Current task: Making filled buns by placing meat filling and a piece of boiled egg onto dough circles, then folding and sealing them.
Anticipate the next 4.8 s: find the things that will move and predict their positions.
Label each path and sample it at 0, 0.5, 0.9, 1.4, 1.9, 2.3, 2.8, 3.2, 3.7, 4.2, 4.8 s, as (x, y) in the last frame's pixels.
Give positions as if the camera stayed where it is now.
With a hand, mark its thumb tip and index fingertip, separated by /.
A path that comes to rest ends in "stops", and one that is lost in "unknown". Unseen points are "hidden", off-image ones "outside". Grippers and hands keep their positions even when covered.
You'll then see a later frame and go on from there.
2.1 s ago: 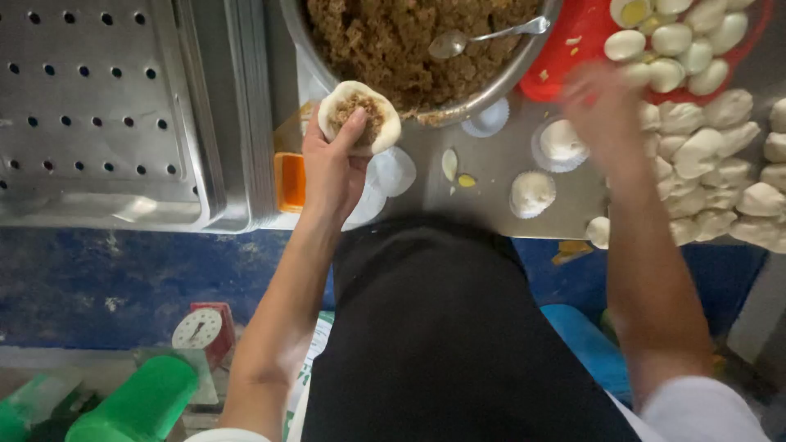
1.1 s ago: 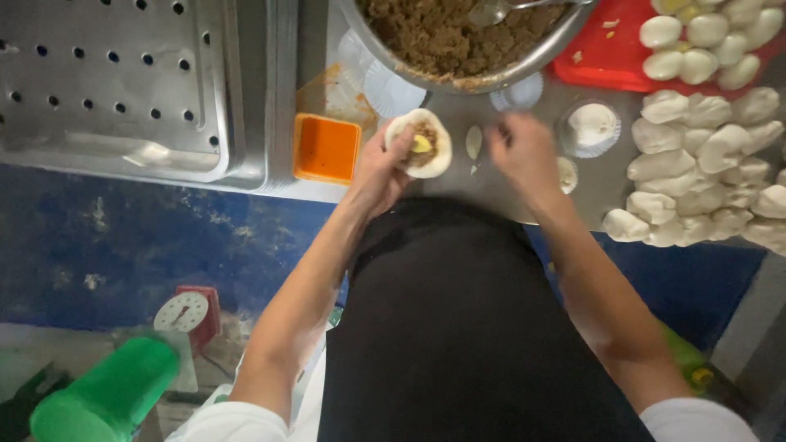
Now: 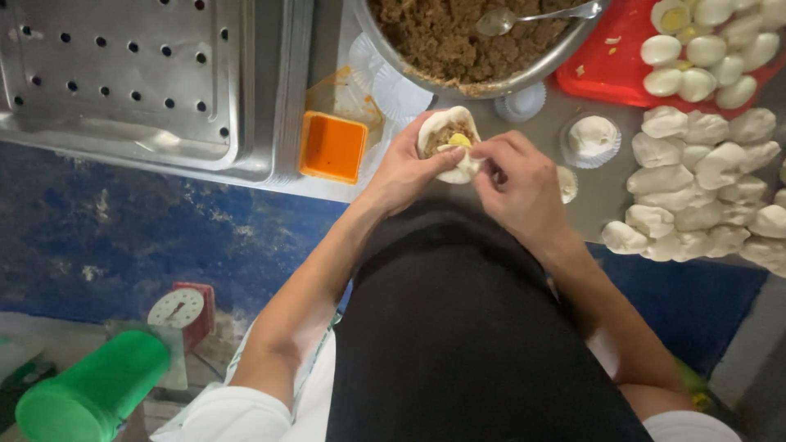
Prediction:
filled dough bun: (450, 144) (459, 151) (456, 121) (487, 142) (481, 160) (490, 177) (480, 177) (479, 148) (485, 137) (489, 136) (478, 139)
yolky boiled egg piece: (459, 141) (463, 152) (458, 123) (515, 152) (519, 173) hidden hidden hidden hidden hidden hidden
egg white sliver: (472, 160) (468, 167) (466, 141) (501, 164) (491, 179) hidden hidden hidden hidden hidden hidden
left hand: (461, 153)/(461, 119) (460, 164)/(467, 117) (456, 141)/(447, 87) (490, 163)/(491, 105) (477, 175)/(498, 130) (495, 184)/(514, 148) (477, 183)/(512, 147) (469, 142)/(482, 103) (475, 145)/(477, 103) (472, 143)/(487, 95) (451, 154)/(482, 101)
right hand: (479, 167)/(475, 149) (478, 137)/(471, 120) (508, 148)/(513, 126) (523, 157)/(525, 143) (514, 169)/(523, 159) (516, 187)/(524, 176) (497, 191)/(503, 178) (495, 169)/(508, 155) (501, 158)/(506, 142) (488, 166)/(496, 132) (494, 159)/(496, 133)

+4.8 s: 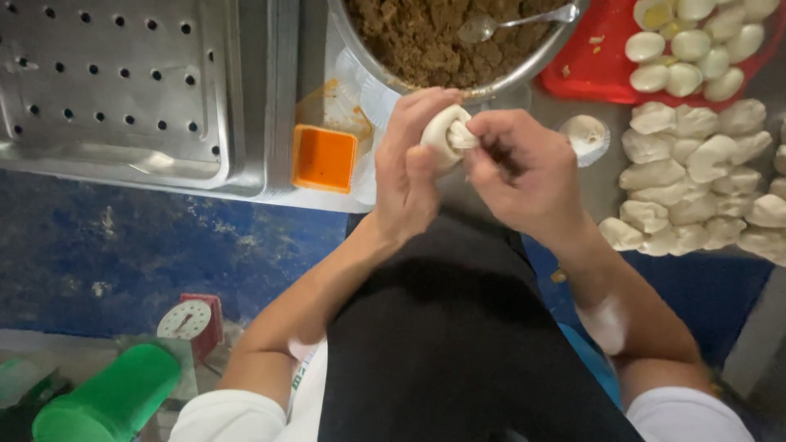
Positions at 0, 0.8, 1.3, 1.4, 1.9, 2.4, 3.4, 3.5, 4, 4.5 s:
filled dough bun: (448, 135) (451, 136) (450, 134) (448, 135) (443, 136) (447, 151) (441, 168) (406, 160) (402, 162) (635, 172)
white paper liner: (366, 169) (366, 169) (366, 169) (366, 169) (366, 169) (366, 169) (377, 181) (377, 181) (387, 169) (617, 173)
left hand: (420, 150)/(450, 99) (396, 90)/(450, 102) (415, 95)/(465, 112) (413, 95)/(466, 117) (409, 101)/(459, 111) (420, 116)/(463, 129) (370, 165)/(385, 181) (362, 170)/(379, 176) (355, 135)/(395, 135) (538, 186)/(538, 172)
right hand: (467, 154)/(466, 128) (483, 140)/(483, 130) (474, 137)/(479, 126) (470, 142)/(477, 130) (459, 140)/(465, 132) (464, 161)/(468, 152) (443, 182)/(440, 151) (415, 173)/(405, 147) (395, 177)/(386, 150) (616, 178)/(644, 159)

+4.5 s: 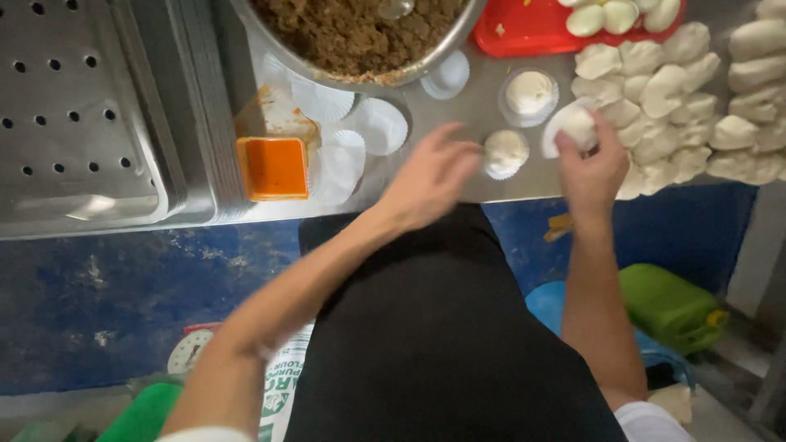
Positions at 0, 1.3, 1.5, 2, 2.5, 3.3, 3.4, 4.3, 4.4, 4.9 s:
filled dough bun: (575, 128) (345, 153) (36, 229) outside stops
sealed bun in paper liner: (505, 152) (213, 199) outside outside outside outside stops
sealed bun in paper liner: (529, 95) (385, 200) (90, 219) (82, 213) (78, 196) stops
white paper liner: (556, 133) (334, 168) (33, 241) (26, 228) stops
dough piece for a bun: (628, 182) (628, 182) (628, 182) (628, 182) (628, 182) (425, 185) (426, 182) (388, 217) (398, 215) (365, 188)
metal spoon: (399, 6) (399, 6) (399, 6) (399, 6) (399, 6) (399, 6) (399, 6) (399, 6) (399, 6) (410, 49)
left hand: (472, 164)/(475, 148) (150, 219)/(194, 193) outside outside unknown
right hand: (557, 138)/(580, 112) (355, 181)/(342, 129) (64, 256)/outside (77, 240)/(21, 193) (407, 176)/(417, 155) (449, 202)/(437, 170) (492, 185)/(460, 127) (379, 247)/(381, 224) (378, 242)/(378, 220) (440, 47)/(448, 33)

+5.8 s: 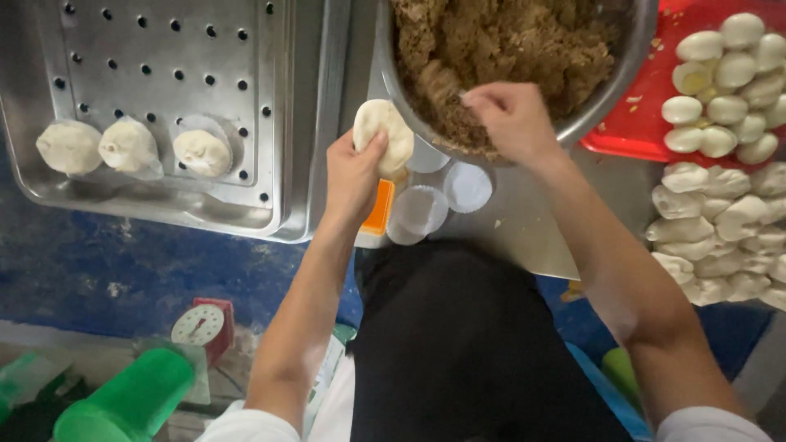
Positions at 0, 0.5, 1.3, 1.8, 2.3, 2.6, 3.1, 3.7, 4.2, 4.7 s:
dough piece for a bun: (383, 135) (390, 137) (358, 120) (439, 95) (440, 116) (443, 120) (467, 121) (478, 207) (459, 217) (460, 218)
metal spoon: (459, 95) (457, 102) (443, 116) (465, 105) (518, 120) (499, 123) stops
peeled boiled egg: (718, 140) (718, 140) (718, 140) (718, 140) (718, 140) (718, 140) (633, 173) (534, 211) (520, 223) (515, 226)
left hand: (384, 132)/(389, 121) (387, 130)/(396, 120) (350, 110)/(361, 99) (417, 80)/(440, 70) (455, 113)/(454, 91) (436, 104)/(451, 92) (449, 100)/(472, 91) (494, 221)/(501, 192) (475, 229)/(476, 209) (477, 231)/(474, 208)
right hand: (475, 97)/(466, 97) (472, 107)/(463, 106) (462, 126)/(453, 114) (492, 159)/(488, 125) (547, 162)/(549, 134) (622, 133)/(638, 107) (642, 126)/(680, 107) (530, 220)/(536, 198) (511, 229)/(526, 209) (508, 234)/(517, 211)

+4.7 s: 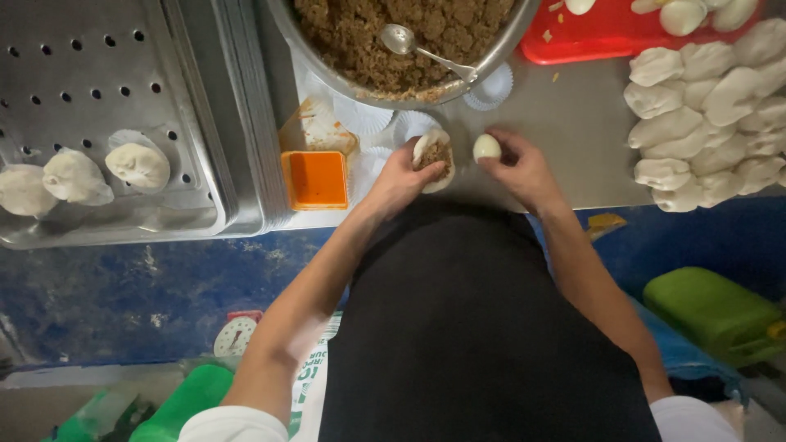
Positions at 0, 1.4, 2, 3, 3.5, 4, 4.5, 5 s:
dough piece for a bun: (432, 161) (462, 144) (470, 136) (473, 127) (483, 139) (482, 143) (469, 160) (458, 127)
peeled boiled egg: (486, 149) (502, 151) (474, 136) (462, 138) (467, 140) (467, 138) (463, 130) (460, 123)
left hand: (443, 164)/(438, 143) (469, 151)/(471, 132) (483, 146)/(482, 113) (483, 145)/(475, 92) (485, 148)/(489, 100) (485, 143)/(498, 104) (466, 149)/(496, 115) (431, 121)/(452, 98)
right hand: (481, 160)/(488, 134) (499, 151)/(503, 134) (494, 156)/(491, 138) (510, 140)/(518, 122) (517, 145)/(524, 113) (506, 149)/(513, 122) (490, 166)/(486, 145) (481, 158)/(483, 138)

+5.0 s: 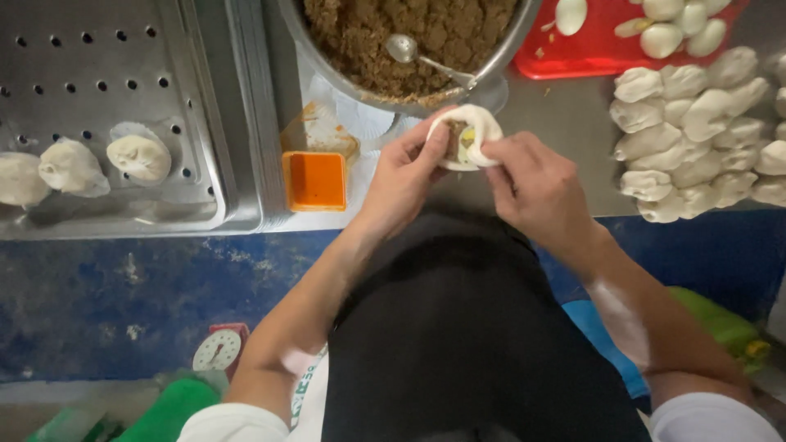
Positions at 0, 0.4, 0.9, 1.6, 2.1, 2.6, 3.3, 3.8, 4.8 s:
dough piece for a bun: (465, 138) (470, 138) (477, 139) (454, 141) (458, 161) (452, 136) (451, 136) (439, 139) (420, 159)
white paper liner: (419, 135) (419, 135) (419, 135) hidden hidden hidden hidden hidden (406, 160)
left hand: (440, 131)/(460, 112) (453, 147)/(468, 108) (455, 125)/(463, 93) (423, 143)/(455, 116) (436, 141)/(484, 123) (375, 103)/(445, 95) (405, 118)/(461, 104) (390, 120)/(450, 107) (375, 156)/(396, 149)
right hand: (486, 167)/(490, 148) (483, 161)/(487, 132) (479, 161)/(482, 136) (474, 151)/(483, 131) (475, 167)/(483, 146) (480, 145)/(490, 130) (467, 144)/(479, 124) (460, 148)/(462, 132) (421, 177)/(411, 147)

